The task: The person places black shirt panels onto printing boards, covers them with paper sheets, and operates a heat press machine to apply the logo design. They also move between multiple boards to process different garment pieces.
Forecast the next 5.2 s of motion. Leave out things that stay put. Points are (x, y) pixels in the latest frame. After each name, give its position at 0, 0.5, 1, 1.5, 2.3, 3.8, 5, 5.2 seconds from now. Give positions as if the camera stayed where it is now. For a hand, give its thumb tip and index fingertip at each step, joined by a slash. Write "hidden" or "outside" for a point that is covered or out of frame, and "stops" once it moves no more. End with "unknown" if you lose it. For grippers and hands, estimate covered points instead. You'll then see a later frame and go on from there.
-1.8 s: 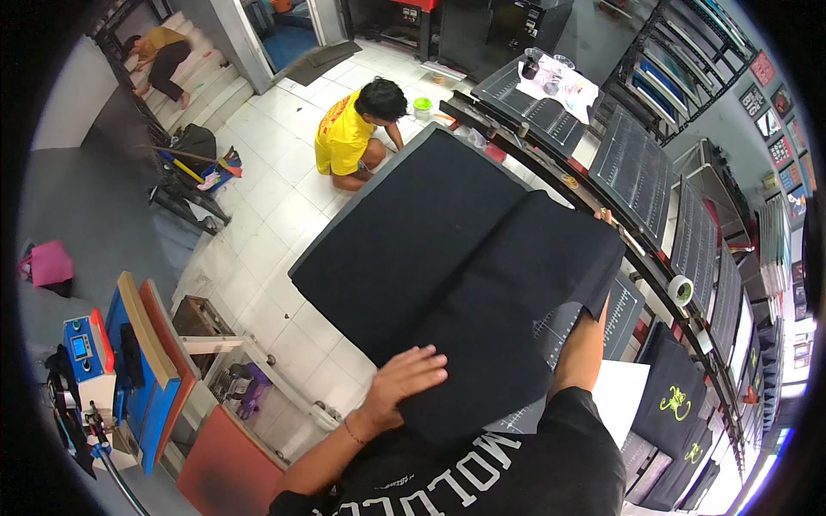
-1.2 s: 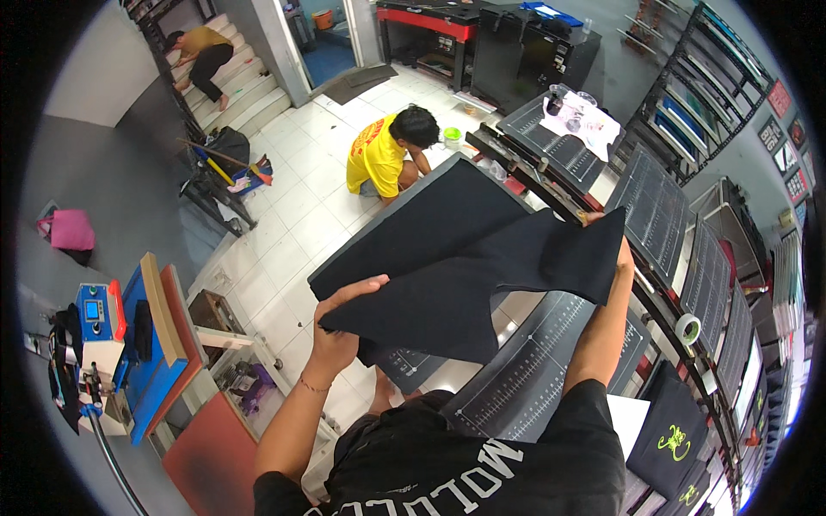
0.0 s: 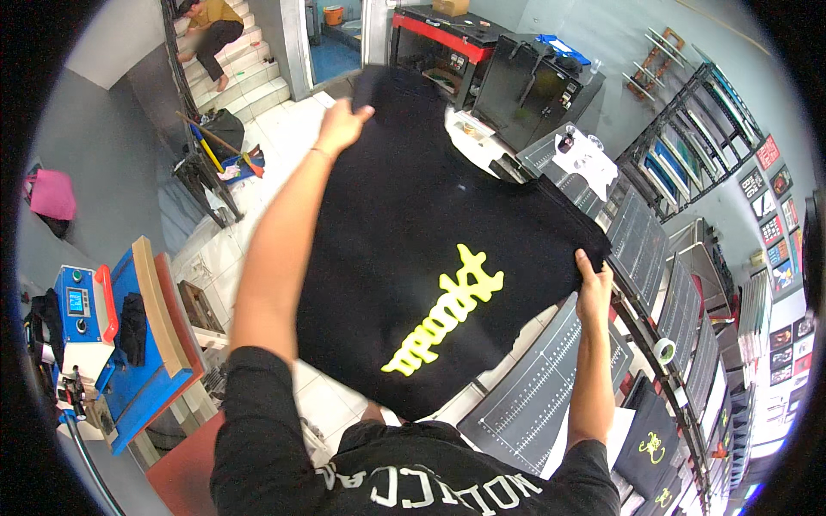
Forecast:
stack of black shirt panels with neon logo: (432, 258) (426, 302) (427, 300) (419, 311) (432, 328) (432, 328) hidden hidden
black shirt panel with neon logo: hidden hidden hidden hidden (428, 301) (189, 428) (275, 479) (285, 479)
left hand: (372, 111)/(356, 111) (417, 374)/(418, 361) (428, 403)/(424, 382) (388, 417)/(385, 417) (381, 417)/(390, 424) unknown
right hand: (580, 251)/(576, 246) (536, 269)/(548, 275) (428, 240)/(431, 227) (465, 186)/(473, 185) (412, 435)/(407, 419) unknown

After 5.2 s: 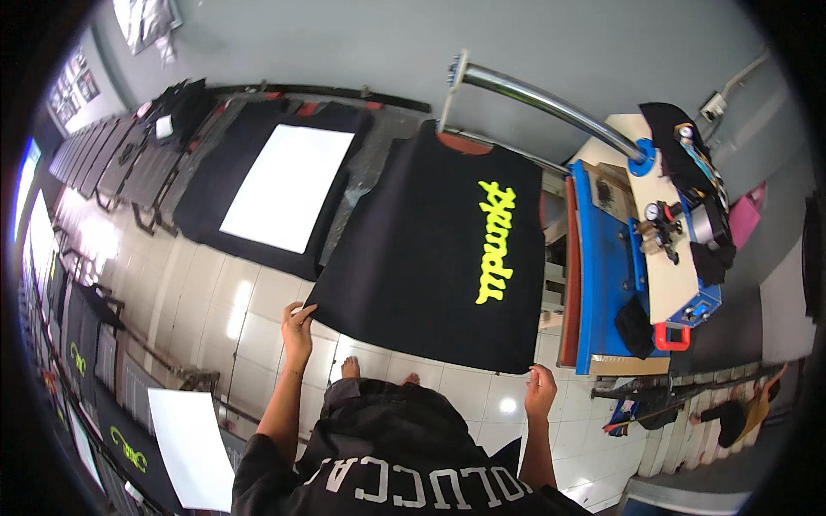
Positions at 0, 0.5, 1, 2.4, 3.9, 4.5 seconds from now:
black shirt panel with neon logo: (439, 258) (535, 252) stops
white paper sheet: (191, 448) (191, 453) (307, 231) (478, 250) hidden hidden
white paper sheet: (288, 187) (288, 187) (288, 187) (288, 187) (288, 187) (426, 216)
blue and cream heat press head with red handle: (645, 245) (645, 245) (645, 245) (639, 260) (666, 267) (610, 218)
left hand: (310, 319)/(315, 307) (218, 408)/(191, 389) (343, 298)/(373, 268) (411, 312)/(438, 298) (632, 347)/(642, 309) (361, 265)/(364, 263)
right hand: (536, 370)/(534, 368) (510, 338)/(508, 331) (429, 330)/(455, 292) (648, 329)/(659, 336) (683, 342)/(701, 322) (595, 342)/(585, 333)

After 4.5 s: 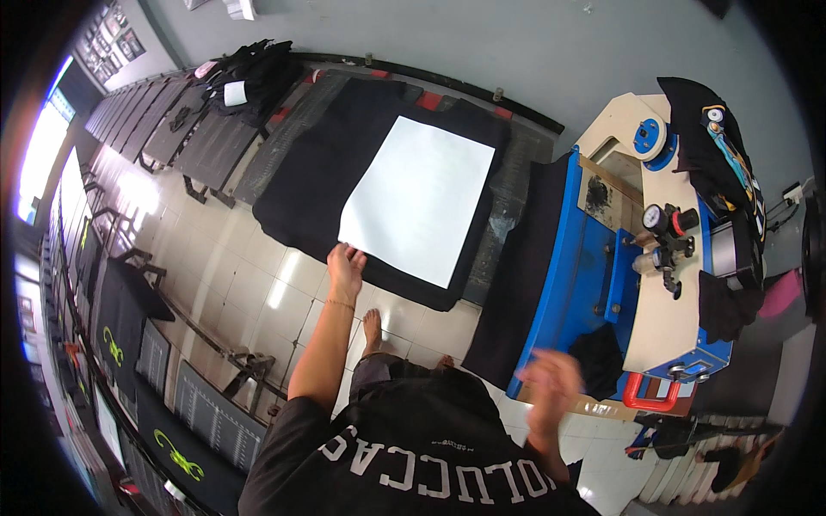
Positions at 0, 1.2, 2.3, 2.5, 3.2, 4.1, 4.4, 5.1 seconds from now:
white paper sheet: (419, 200) (477, 125) (226, 354) (260, 450) (275, 492) stops
stack of black shirt panels with neon logo: (381, 193) (381, 193) (381, 193) (381, 193) (381, 193) (379, 181) (365, 173) (286, 132)
left hand: (345, 243)/(350, 242) (412, 249)/(412, 218) (223, 428)/(223, 423) (280, 511)/(276, 504) (223, 380)/(211, 376) (296, 156)/(289, 165) (275, 144)/(280, 151) (188, 98)/(198, 98)
right hand: (541, 370)/(535, 355) (531, 88)/(533, 89) (285, 321)/(290, 307) (303, 327)/(307, 316) (453, 226)/(478, 216) (470, 218)/(476, 227) (479, 213)/(483, 212) (542, 159)/(547, 159)

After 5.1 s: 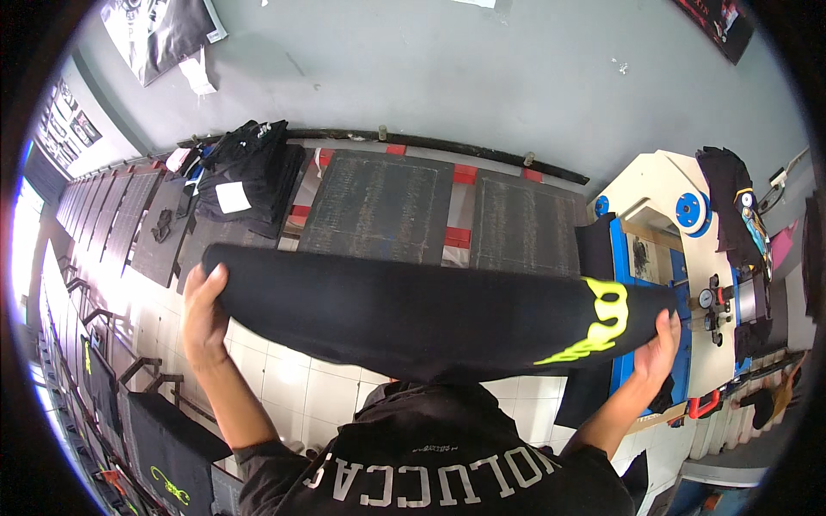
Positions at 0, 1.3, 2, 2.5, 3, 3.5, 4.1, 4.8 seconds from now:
stack of black shirt panels with neon logo: (432, 316) (437, 283) (428, 288) (427, 285) (275, 301) (130, 339) (78, 354) (80, 379)
left hand: (221, 261)/(231, 252) (325, 302)/(318, 312) (324, 300)/(312, 299) (344, 267)/(331, 269) (210, 321)/(222, 314) (120, 379)/(129, 375) (91, 397)/(99, 403) (95, 400)/(104, 405)
right hand: (664, 305)/(655, 289) (548, 335)/(544, 340) (547, 331)/(548, 335) (541, 304)/(545, 298) (407, 234)/(406, 209) (149, 256)/(154, 247) (76, 294)/(77, 296) (71, 354)/(74, 357)

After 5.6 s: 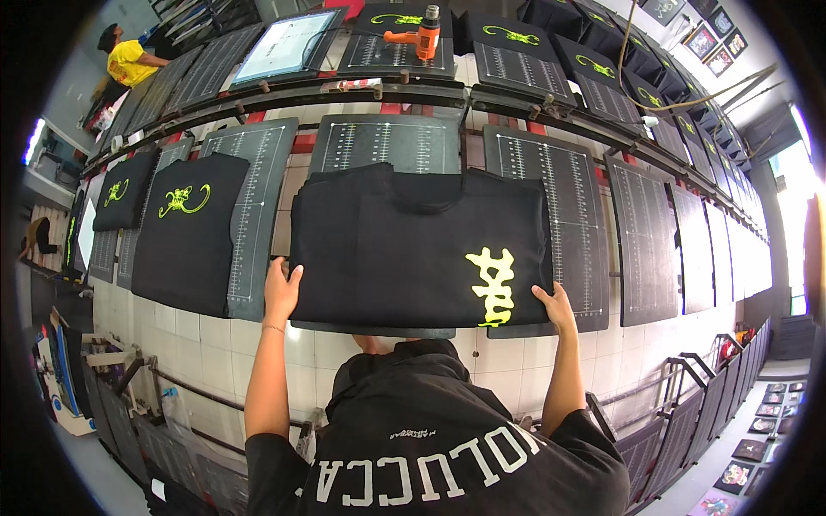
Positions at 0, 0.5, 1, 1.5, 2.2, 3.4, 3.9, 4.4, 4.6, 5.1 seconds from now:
blue and cream heat press head with red handle: (62, 381) (62, 381) (62, 381) (62, 381) (62, 381) (62, 367) (61, 369) (52, 358) stops
stack of black shirt panels with neon logo: (419, 252) (381, 234) (381, 234) hidden hidden hidden hidden hidden hidden hidden
left hand: (306, 269)/(291, 258) (311, 295)/(294, 274) unknown
right hand: (537, 288)/(545, 281) (525, 203)/(542, 200) (196, 277)/(201, 249) (125, 295)/(125, 281) (63, 318)/(63, 316) (50, 342)/(49, 341) (51, 342)/(50, 340) (48, 333)/(46, 331) (49, 331)/(45, 330) (64, 326)/(66, 319)

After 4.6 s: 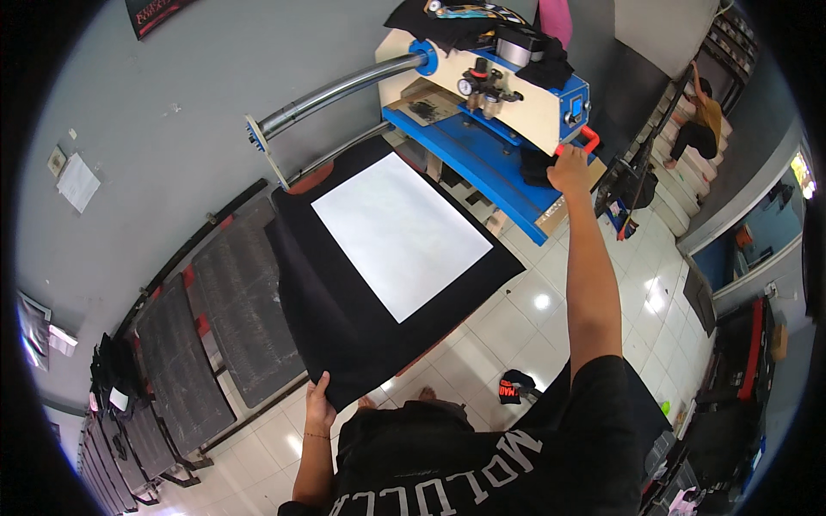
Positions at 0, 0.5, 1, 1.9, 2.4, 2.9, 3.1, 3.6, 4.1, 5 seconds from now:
black shirt panel with neon logo: (381, 264) (327, 281) (155, 401) (102, 390) (179, 371) (341, 397) stops
left hand: (329, 372)/(332, 362) (294, 386)/(300, 377) (149, 416)/(147, 400) (138, 423)/(142, 417) (202, 434)/(205, 434) (270, 383)/(274, 379) (402, 423)/(409, 417) (470, 455)/(488, 443) (481, 447)/(493, 445) (500, 448)/(507, 434)
right hand: (554, 165)/(566, 148) (508, 268)/(531, 266) (454, 256)/(437, 223) (275, 353)/(279, 361) (317, 399)/(325, 403) (461, 414)/(463, 409) (489, 452)/(494, 455) (493, 463)/(482, 463) (512, 466)/(501, 467) (517, 454)/(510, 453)

